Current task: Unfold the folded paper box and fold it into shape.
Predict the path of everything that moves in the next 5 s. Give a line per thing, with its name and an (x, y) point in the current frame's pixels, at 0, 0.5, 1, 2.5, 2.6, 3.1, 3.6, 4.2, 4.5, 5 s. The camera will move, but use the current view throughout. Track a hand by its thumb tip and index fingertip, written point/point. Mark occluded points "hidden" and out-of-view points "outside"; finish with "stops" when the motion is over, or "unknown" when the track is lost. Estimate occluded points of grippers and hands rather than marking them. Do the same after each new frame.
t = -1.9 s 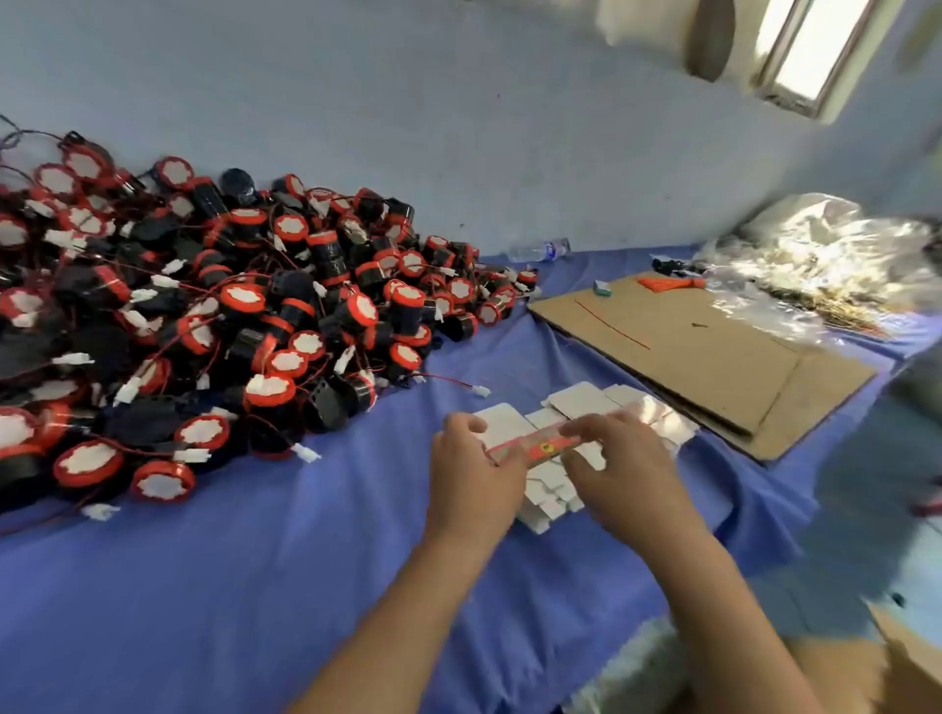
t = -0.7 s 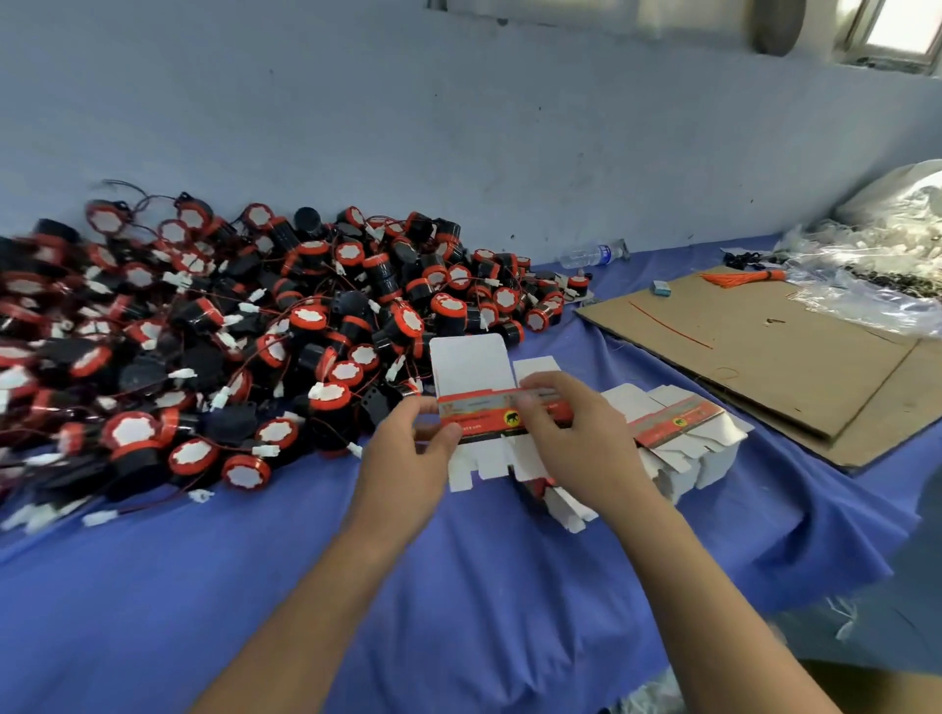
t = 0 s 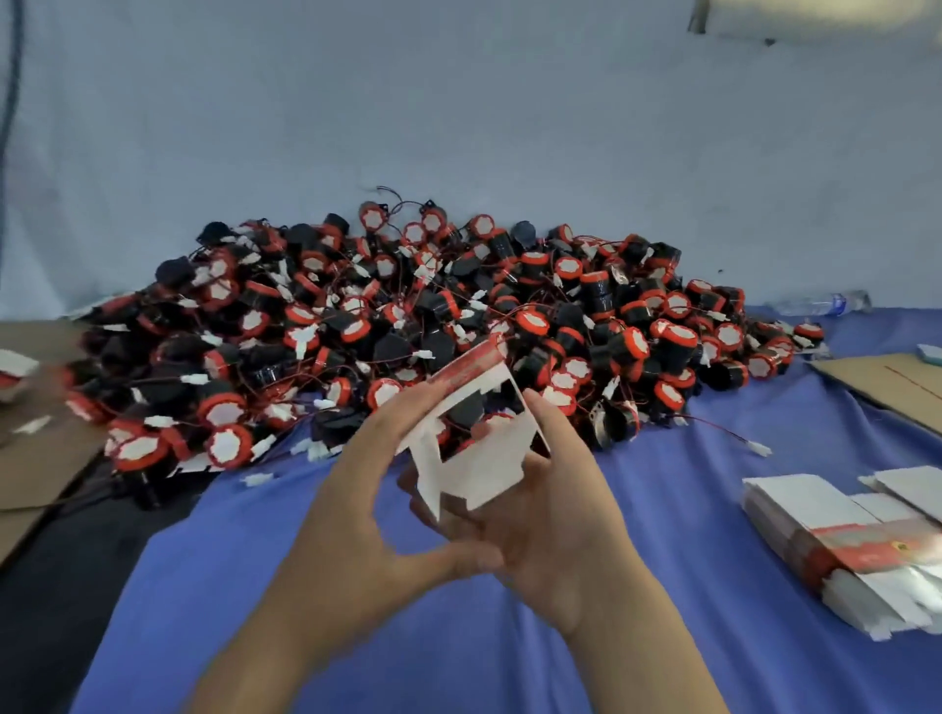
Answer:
red and white paper box: (474, 427) (437, 439) (453, 452) (411, 519) (412, 522) (423, 513) (453, 511) (470, 502) (479, 518) (477, 507)
left hand: (504, 554)/(448, 391) (438, 509)/(431, 414) (433, 416)/(444, 365) (423, 493)/(429, 471) (416, 490)/(429, 475) (412, 460)/(436, 461) (448, 509)/(465, 453) (448, 477)/(455, 446) (447, 499)/(456, 470) (496, 566)/(467, 500)
right hand: (501, 393)/(441, 430) (476, 393)/(441, 413) (470, 448)/(455, 443) (428, 496)/(423, 473) (425, 501)/(443, 466) (443, 488)/(453, 475) (461, 492)/(458, 462) (457, 519)/(515, 464) (473, 524)/(533, 460) (417, 607)/(437, 448)

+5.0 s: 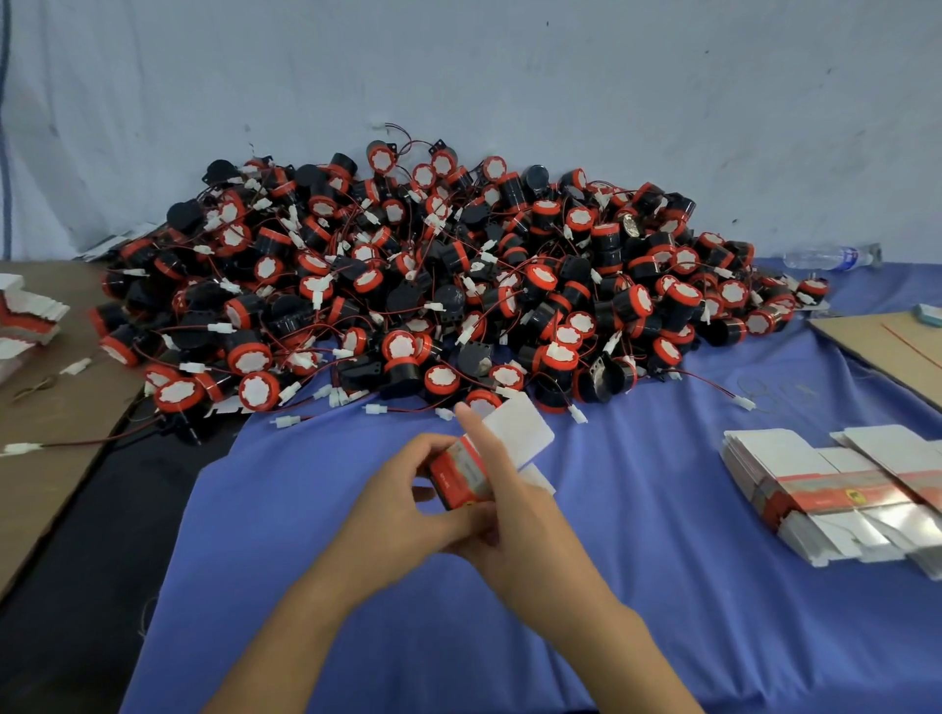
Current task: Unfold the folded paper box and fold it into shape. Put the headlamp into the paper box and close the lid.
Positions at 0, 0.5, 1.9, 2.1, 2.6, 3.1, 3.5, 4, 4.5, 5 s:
red and white paper box: (489, 456) (466, 489) (465, 495) (465, 495) (465, 495) (465, 494) (457, 481) (453, 478) (460, 482) (459, 493)
red and black headlamp: (483, 403) (483, 403) (446, 255) (438, 292) (453, 436) (454, 500) hidden hidden hidden (453, 499)
left hand: (504, 504)/(479, 450) (456, 534)/(439, 475) (460, 249)/(434, 231) (454, 281)/(425, 280) (484, 472)/(451, 411) (462, 526)/(451, 510) (443, 535)/(440, 497) (451, 525)/(458, 502) (432, 538)/(449, 525) (436, 530)/(445, 501)
right hand: (437, 534)/(455, 408) (484, 547)/(488, 477) (511, 341)/(500, 327) (561, 320)/(557, 307) (539, 336)/(528, 321) (477, 437)/(476, 439) (431, 464)/(440, 473) (425, 486)/(429, 484) (432, 508)/(435, 506) (490, 479)/(475, 462)

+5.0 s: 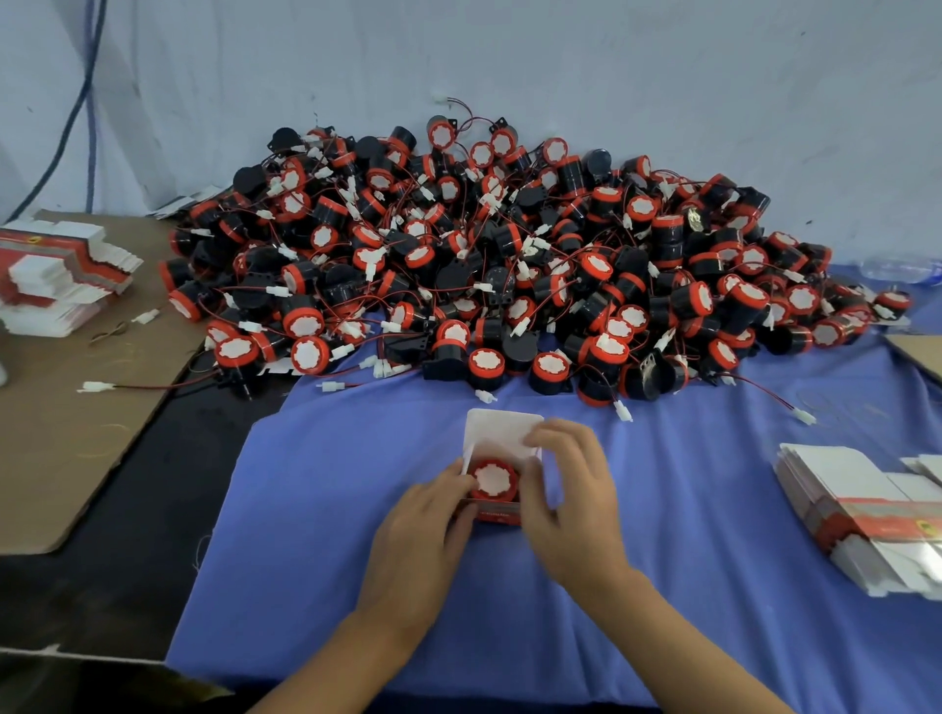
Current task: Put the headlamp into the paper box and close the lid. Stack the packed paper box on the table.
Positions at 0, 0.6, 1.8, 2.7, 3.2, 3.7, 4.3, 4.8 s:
red and white paper box: (499, 474) (499, 481) (484, 496) (493, 494) (741, 376) (797, 361) (784, 376) (784, 376)
left hand: (473, 508)/(485, 480) (479, 500)/(487, 479) (466, 506)/(471, 480) (468, 518)/(474, 467) (716, 395)/(738, 344) (774, 380)/(779, 347) (866, 411)/(886, 394) (940, 581)/(864, 502)
right hand: (533, 464)/(521, 445) (524, 478)/(519, 458) (499, 505)/(495, 466) (526, 545)/(516, 465) (754, 402)/(734, 373) (791, 390)/(790, 374) (937, 400)/(887, 372) (939, 588)/(899, 505)

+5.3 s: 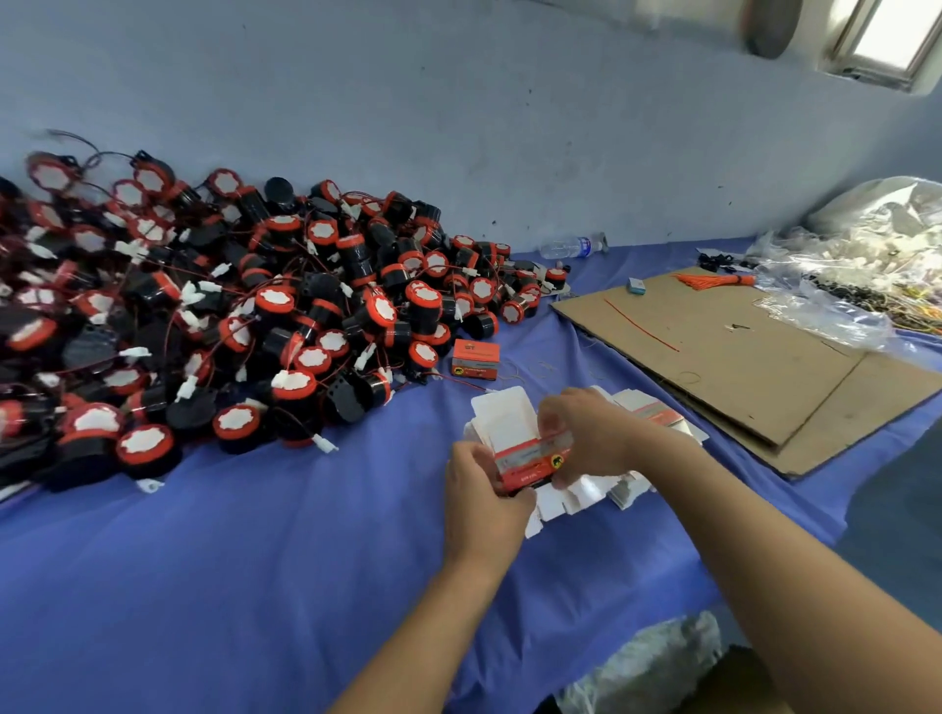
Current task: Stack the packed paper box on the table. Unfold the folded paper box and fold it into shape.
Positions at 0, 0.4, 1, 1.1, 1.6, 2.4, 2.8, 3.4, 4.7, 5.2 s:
red and white paper box: (527, 456) (440, 413) (19, 566) outside outside outside outside outside (49, 679) (44, 650)
left hand: (527, 495)/(497, 462) (430, 457)/(417, 418) outside outside outside outside outside outside outside outside
right hand: (547, 482)/(544, 435) (403, 418)/(411, 421) (55, 481)/(98, 434) (2, 496)/outside outside outside outside outside outside/(92, 585) outside/(9, 571)

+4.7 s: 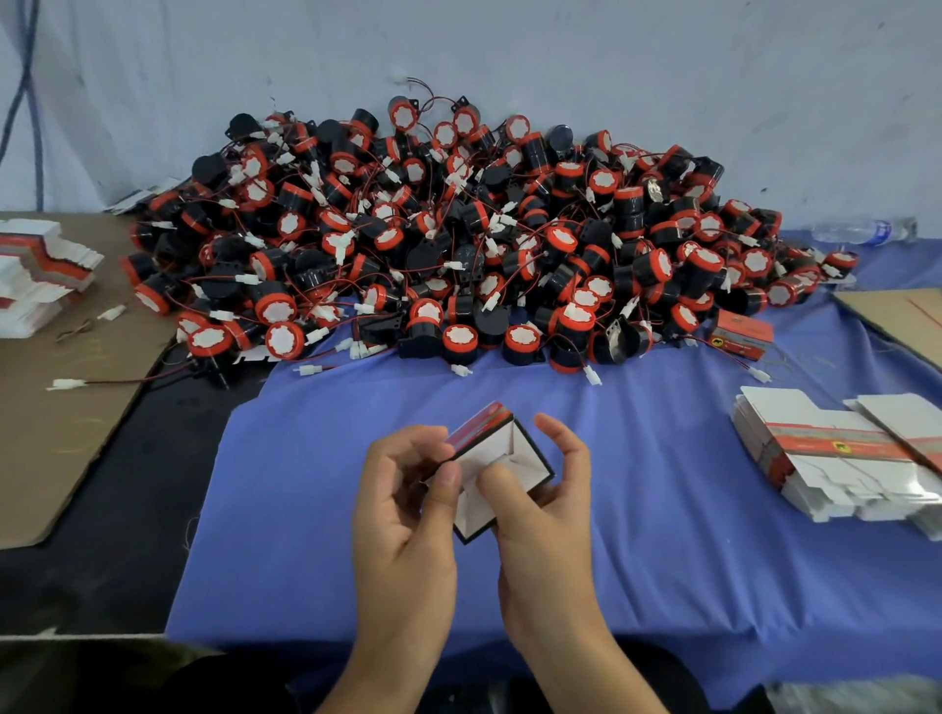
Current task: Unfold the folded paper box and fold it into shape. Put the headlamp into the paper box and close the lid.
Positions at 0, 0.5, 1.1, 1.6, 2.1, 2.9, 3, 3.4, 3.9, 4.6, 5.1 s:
red and white paper box: (492, 471) (490, 452) (462, 478) (463, 484) (463, 484) (463, 484) (463, 484) (463, 484) (460, 473) (460, 447) (459, 448)
red and black headlamp: (459, 342) (459, 342) (459, 342) (459, 342) (462, 327) (445, 305) (443, 329) (444, 442) (460, 500) hidden hidden
left hand: (451, 463)/(455, 440) (479, 475)/(460, 425) (444, 529)/(434, 454) (441, 368)/(448, 339) (483, 340)/(453, 305) (481, 327)/(475, 271) (472, 358)/(463, 289) (471, 472)/(462, 424) (480, 515)/(453, 496) (431, 531)/(435, 483) (449, 538)/(444, 477)
right hand: (485, 486)/(529, 418) (449, 497)/(494, 391) (484, 527)/(489, 456) (491, 373)/(486, 347) (484, 357)/(478, 317) (488, 300)/(481, 280) (506, 301)/(494, 294) (510, 374)/(514, 375) (486, 445)/(495, 460) (425, 478)/(439, 502) (422, 486)/(425, 493)

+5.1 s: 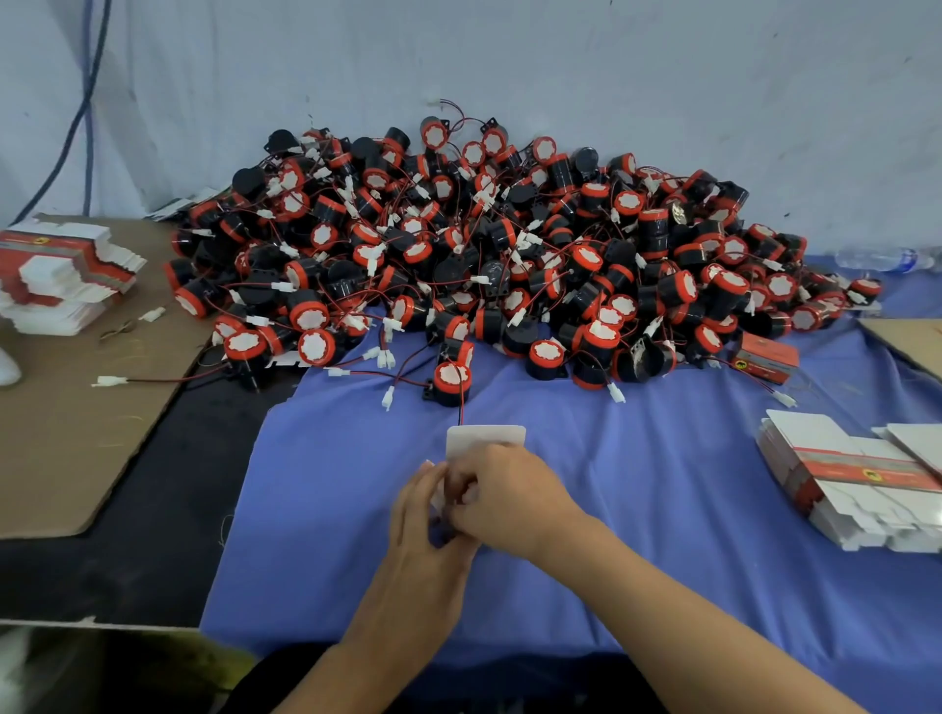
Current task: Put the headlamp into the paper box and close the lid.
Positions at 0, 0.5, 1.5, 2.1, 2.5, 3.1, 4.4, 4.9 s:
red and white paper box: (483, 459) (477, 476) (471, 495) (466, 514) (468, 506) (465, 507) (777, 324) (811, 316)
left hand: (474, 548)/(472, 487) (449, 550)/(471, 518) (457, 534)/(450, 496) (449, 513)/(452, 485) (448, 521)/(453, 482) (404, 563)/(428, 520) (736, 363)/(758, 316) (808, 370)/(793, 361)
right hand: (451, 494)/(454, 501) (475, 500)/(468, 495) (492, 517)/(491, 475) (494, 517)/(478, 481) (495, 520)/(479, 484) (523, 546)/(486, 501) (763, 353)/(778, 318) (862, 387)/(845, 352)

